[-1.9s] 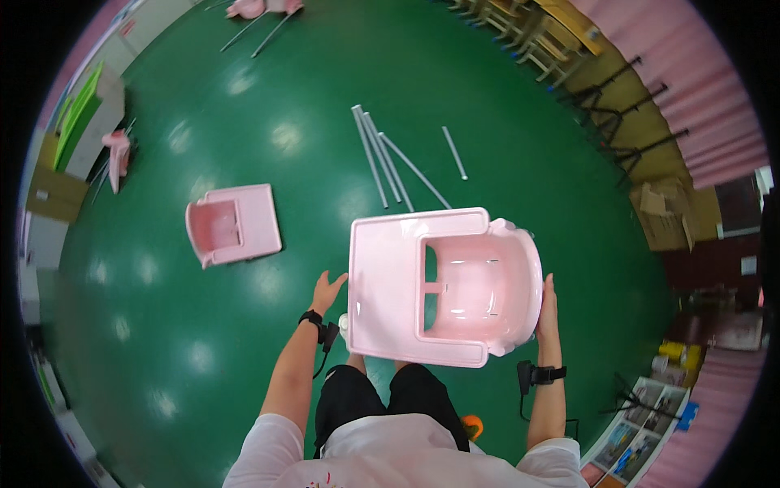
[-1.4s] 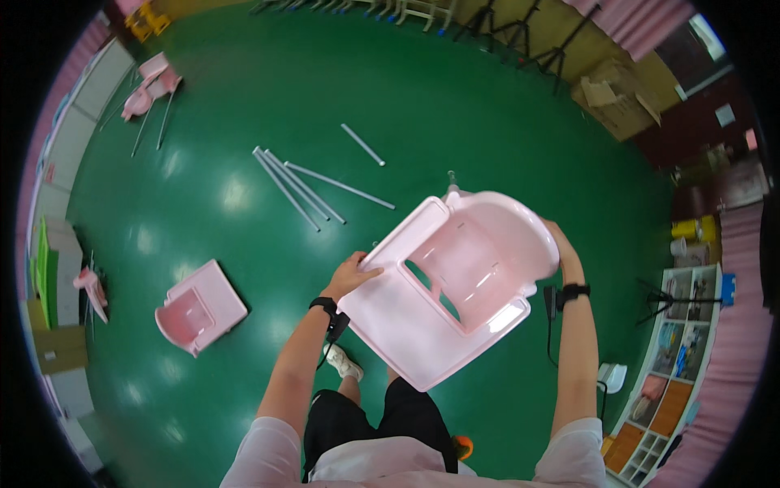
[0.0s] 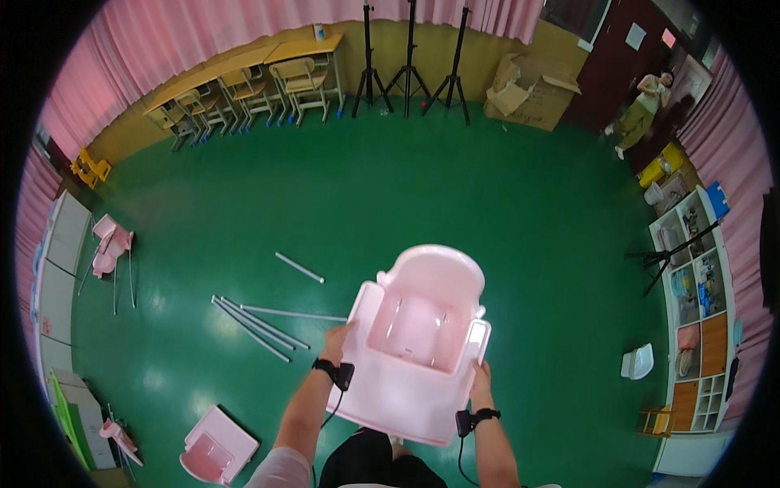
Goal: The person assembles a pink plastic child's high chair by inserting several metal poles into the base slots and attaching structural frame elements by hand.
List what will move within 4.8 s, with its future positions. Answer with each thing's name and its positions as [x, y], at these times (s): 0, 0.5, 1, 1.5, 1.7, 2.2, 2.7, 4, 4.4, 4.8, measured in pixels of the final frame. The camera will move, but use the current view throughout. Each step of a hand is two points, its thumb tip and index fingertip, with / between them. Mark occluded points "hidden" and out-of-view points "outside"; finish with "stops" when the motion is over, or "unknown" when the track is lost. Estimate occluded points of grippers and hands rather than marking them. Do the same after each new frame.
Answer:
assembled pink high chair: [414, 342] [429, 278] [415, 175] [401, 114] [401, 102] [415, 91] [415, 86] [399, 85] hidden hidden
left hand: [357, 331]/[355, 334] [367, 273]/[364, 282] [356, 173]/[353, 185] [348, 124]/[347, 136] [360, 108]/[356, 122] [374, 98]/[372, 106] [379, 92]/[379, 100] [401, 258]/[408, 254] [419, 299]/[422, 293] [463, 337]/[462, 329]
right hand: [477, 368]/[481, 365] [499, 300]/[502, 299] [468, 198]/[471, 199] [446, 130]/[450, 133] [448, 115]/[452, 118] [450, 109]/[454, 114] [451, 106]/[454, 110] [400, 110]/[402, 112] [346, 142]/[348, 145] [286, 237]/[289, 238]

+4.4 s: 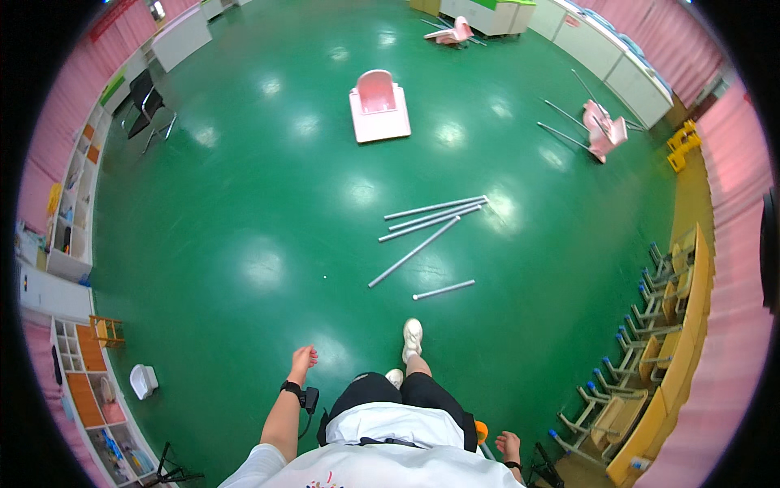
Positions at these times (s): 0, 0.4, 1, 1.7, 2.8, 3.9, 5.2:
pink high chair seat with tray: [379, 109] [379, 109] [379, 109] [379, 109] [384, 108] [408, 130] [388, 105]
left hand: [310, 347]/[313, 354] [261, 338]/[268, 345] [247, 214]/[250, 220] [288, 123]/[286, 129] [376, 121]/[372, 119] [388, 117]/[388, 116] [380, 141]/[378, 133]
right hand: [505, 430]/[503, 429] [472, 308]/[471, 311] [414, 273]/[416, 279] [371, 235]/[370, 240] [296, 244]/[291, 247] [400, 267]/[400, 272] [404, 249]/[411, 260]

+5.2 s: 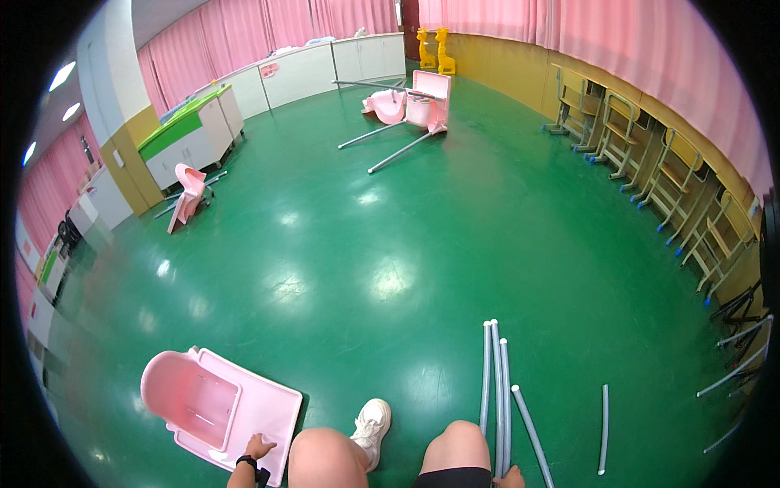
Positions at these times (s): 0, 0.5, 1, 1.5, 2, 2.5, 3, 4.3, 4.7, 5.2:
pink high chair seat with tray: [219, 409] [213, 406] [208, 405] [208, 403] [202, 408] [202, 408] [202, 408] [220, 410] [222, 410] [204, 376]
long gray metal pole: [498, 396] [498, 396] [506, 413] [540, 401] [593, 341] [463, 328] [401, 344] [454, 344] [449, 352] [386, 344]
left hand: [278, 444]/[260, 433] [269, 426]/[259, 414] [263, 437]/[252, 427] [259, 442]/[249, 432] [251, 392]/[244, 379] [333, 371]/[340, 350] [406, 381]/[401, 372] [248, 416]/[238, 421] [246, 415]/[244, 432] [201, 377]/[220, 397]
right hand: [494, 480]/[510, 471] [490, 471]/[507, 461] [505, 473]/[513, 466] [567, 447]/[570, 440] [634, 337]/[634, 332] [461, 329]/[458, 329] [386, 376]/[365, 371] [464, 274]/[437, 267] [462, 288]/[438, 276] [398, 335]/[394, 332]

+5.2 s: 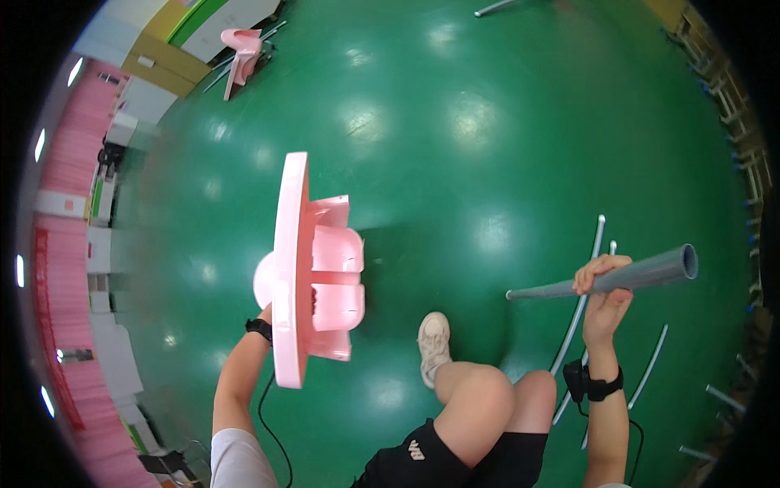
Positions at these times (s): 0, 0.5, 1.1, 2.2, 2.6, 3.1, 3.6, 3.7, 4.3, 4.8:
pink high chair seat with tray: [311, 274] [362, 353] hidden hidden hidden hidden hidden hidden hidden hidden
long gray metal pole: [591, 284] outside hidden hidden hidden hidden hidden hidden hidden hidden
left hand: [300, 269]/[321, 282] [352, 314]/[403, 328] outside/[556, 486] unknown
right hand: [630, 304]/[599, 271] outside unknown

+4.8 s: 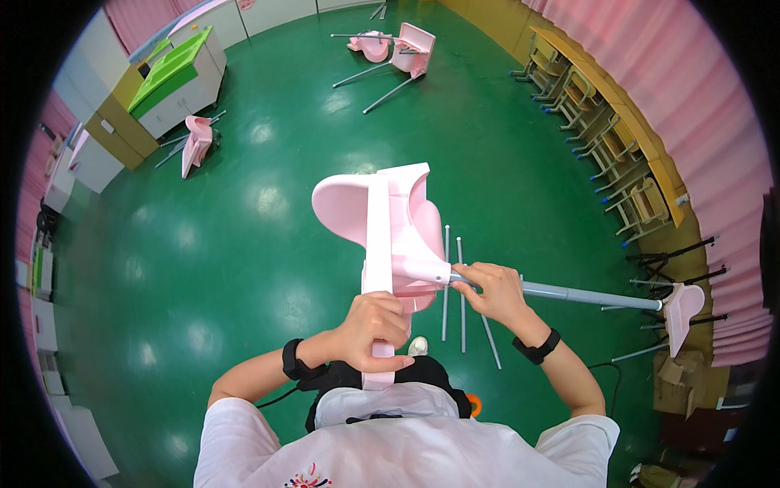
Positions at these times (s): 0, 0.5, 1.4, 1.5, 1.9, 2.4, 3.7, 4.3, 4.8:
pink high chair seat with tray: [390, 242] [391, 241] [377, 245] [374, 246] [363, 247] [352, 248] [394, 263] [346, 329] [321, 357]
long gray metal pole: [556, 292] [557, 293] [550, 281] [549, 278] [542, 270] [534, 263] [558, 273] [394, 233] [278, 219]
left hand: [405, 359]/[381, 347] [405, 361]/[381, 347] [405, 367]/[378, 352] [404, 369]/[378, 353] [402, 371]/[374, 356] [400, 376]/[368, 357] [357, 343]/[341, 331] [298, 305]/[282, 316] [275, 312]/[262, 326]
right hand: [458, 285]/[457, 270] [458, 286]/[458, 269] [449, 282]/[450, 266] [448, 281]/[447, 265] [439, 278]/[435, 260] [434, 278]/[427, 257] [451, 277]/[442, 250] [445, 358]/[446, 357] [434, 340]/[443, 339]

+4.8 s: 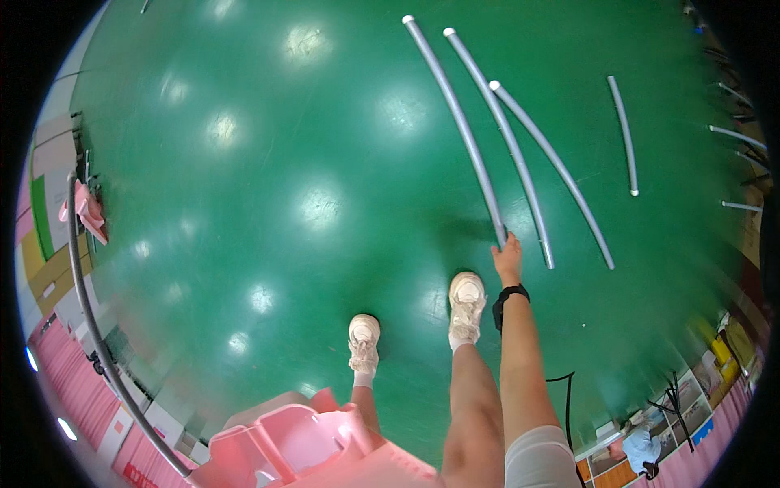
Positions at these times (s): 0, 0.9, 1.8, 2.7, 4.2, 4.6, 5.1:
pink high chair seat with tray: [305, 451] outside hidden outside hidden hidden hidden
right hand: [497, 247]/[511, 239] [505, 281]/[481, 304] unknown

